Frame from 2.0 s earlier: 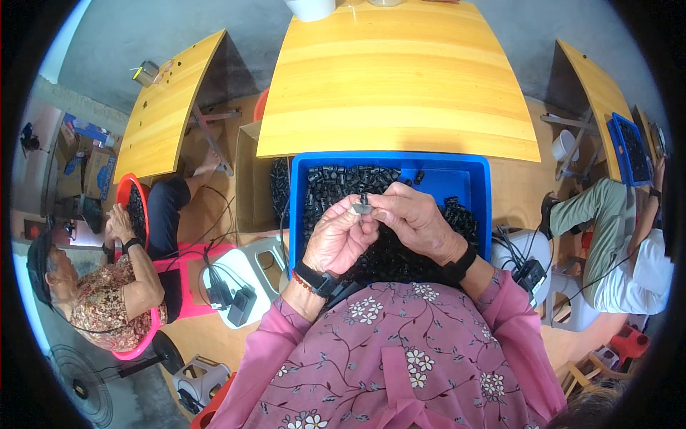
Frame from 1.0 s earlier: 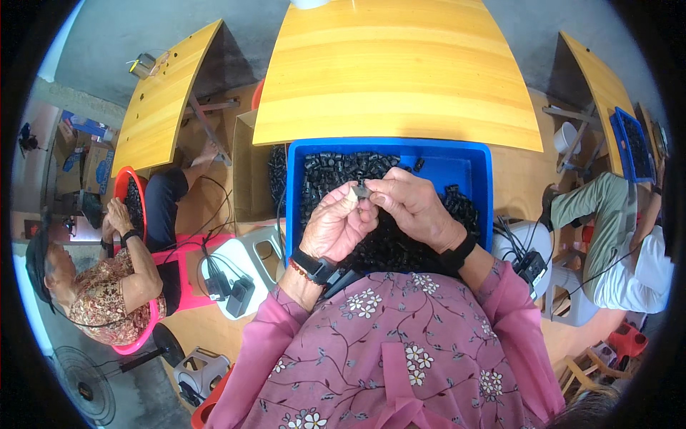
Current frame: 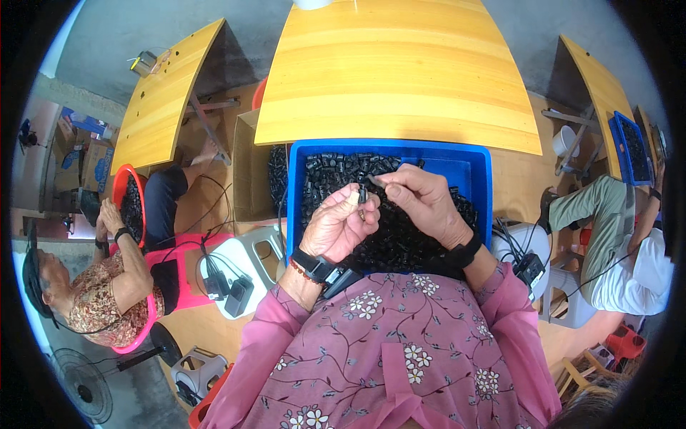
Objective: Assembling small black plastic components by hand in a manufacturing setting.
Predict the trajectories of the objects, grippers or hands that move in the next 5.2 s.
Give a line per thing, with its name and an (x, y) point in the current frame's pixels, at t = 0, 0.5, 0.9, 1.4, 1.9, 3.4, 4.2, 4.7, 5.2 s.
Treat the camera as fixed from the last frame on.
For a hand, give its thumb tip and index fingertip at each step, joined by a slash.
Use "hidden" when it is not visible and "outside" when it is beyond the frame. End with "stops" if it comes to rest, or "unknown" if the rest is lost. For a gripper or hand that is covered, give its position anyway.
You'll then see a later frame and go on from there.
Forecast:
small knife with pink handle: (382, 183) (392, 197) (398, 200) (403, 204) (389, 212) (429, 176) (426, 179) (409, 197) (409, 198)
small black plastic part: (362, 194) (376, 205) (381, 207) (385, 210) (384, 203) hidden hidden hidden hidden
left hand: (354, 193)/(366, 189) (368, 199)/(381, 199) (373, 202)/(387, 200) (377, 206)/(391, 203) (373, 206)/(378, 197) (237, 181)/(240, 178) (378, 197)/(387, 188) (387, 196)/(391, 196) (376, 194)/(378, 197)
right hand: (386, 195)/(380, 180) (382, 203)/(384, 201) (387, 206)/(391, 204) (393, 210)/(394, 207) (400, 214)/(392, 202) (432, 179)/(431, 170) (431, 185)/(429, 175) (403, 208)/(399, 197) (394, 208)/(399, 197)

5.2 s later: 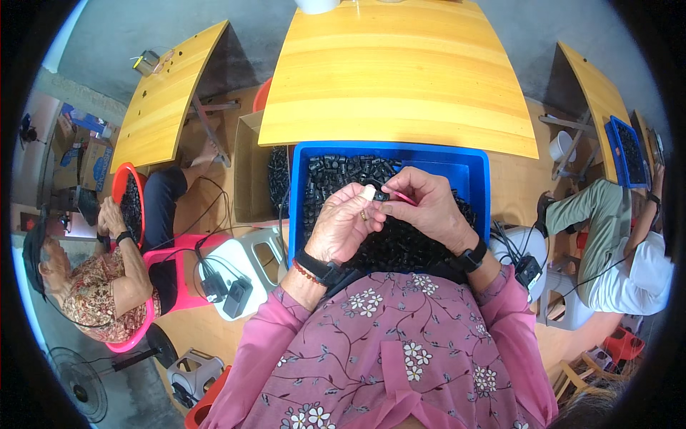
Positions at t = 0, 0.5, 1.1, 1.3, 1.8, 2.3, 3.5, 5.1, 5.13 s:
small knife with pink handle: (398, 194) (396, 191) (401, 187) (398, 191) (391, 183) (374, 197) (372, 195) stops
small black plastic part: (382, 196) (383, 197) (385, 199) (384, 201) (376, 193) (371, 190) (368, 189) stops
right hand: (383, 204)/(388, 194) (388, 200)/(387, 188) (394, 197)/(391, 189) (390, 201)/(388, 190) (396, 191)/(393, 183) (384, 202)/(380, 188) (383, 201)/(376, 187) stops

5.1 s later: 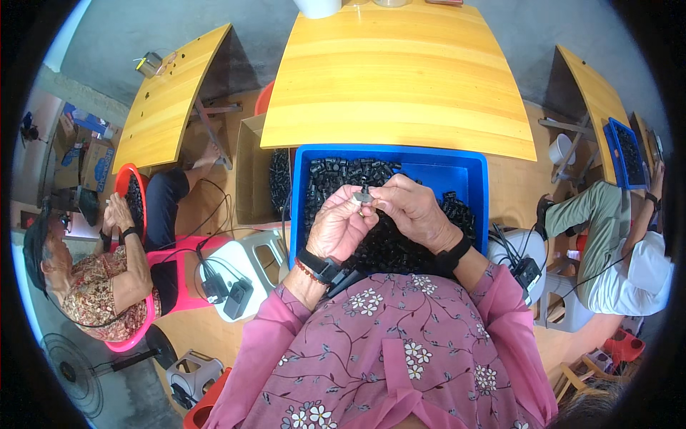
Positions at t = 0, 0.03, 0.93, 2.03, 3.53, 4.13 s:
small knife with pink handle: (369, 197) (369, 197) (387, 195) (407, 184) (404, 186) (408, 190)
left hand: (357, 197)/(359, 191) (356, 197)/(359, 191) (362, 196)/(367, 197) (260, 169)/(262, 158) (372, 203)/(374, 198) (375, 205)/(381, 198)
right hand: (381, 204)/(374, 191) (381, 204)/(374, 191) (376, 203)/(379, 193) (404, 188)/(411, 182) (391, 197)/(390, 193) (395, 201)/(392, 193)

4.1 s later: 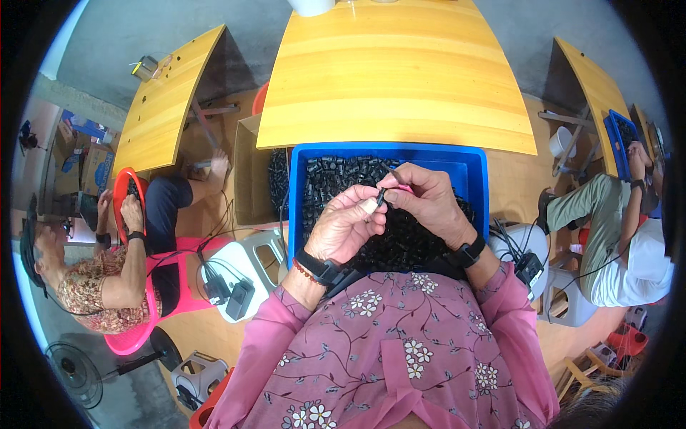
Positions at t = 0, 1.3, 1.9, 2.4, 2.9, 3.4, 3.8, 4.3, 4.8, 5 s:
small knife with pink handle: (402, 183) (372, 196) (371, 192) (366, 192) (366, 193) (369, 187) (371, 188) (382, 179) (415, 178) (411, 182)
small black plastic part: (381, 196) (369, 189) (367, 187) (363, 187) (363, 188) (364, 192) (361, 191) (344, 182) hidden hidden
left hand: (369, 200)/(375, 193) (360, 198)/(364, 188) (359, 196)/(361, 190) (355, 196)/(357, 186) (355, 195)/(356, 188) (356, 193)/(358, 189) (352, 191)/(359, 188) (332, 184)/(336, 179) (232, 179)/(245, 173) (244, 172)/(253, 161)
right hand: (389, 195)/(386, 187) (382, 201)/(378, 188) (382, 196)/(377, 183) (378, 197)/(371, 185) (377, 199)/(370, 188) (381, 191)/(374, 182) (381, 193)/(378, 183) (395, 182)/(392, 172) (416, 183)/(417, 175) (417, 186)/(417, 177)

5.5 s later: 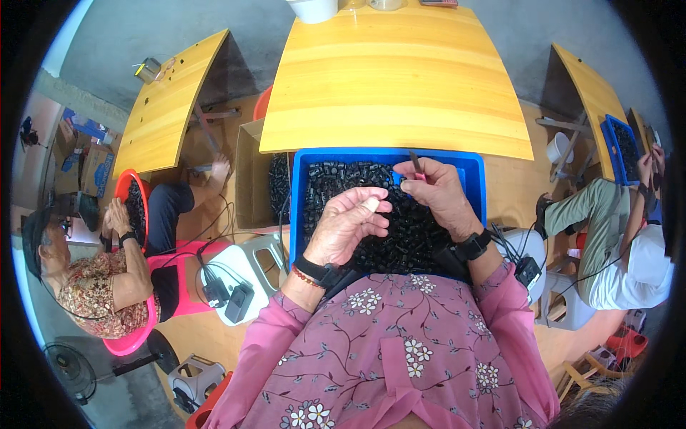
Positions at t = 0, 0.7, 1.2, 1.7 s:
small knife with pink handle: (418, 169) (403, 190) (402, 193) (392, 197)
small black plastic part: (400, 178) (377, 193) (377, 201) (380, 206)
right hand: (403, 183)/(399, 174) (383, 203)/(385, 193) (383, 201)/(389, 201) (384, 204)/(383, 196)

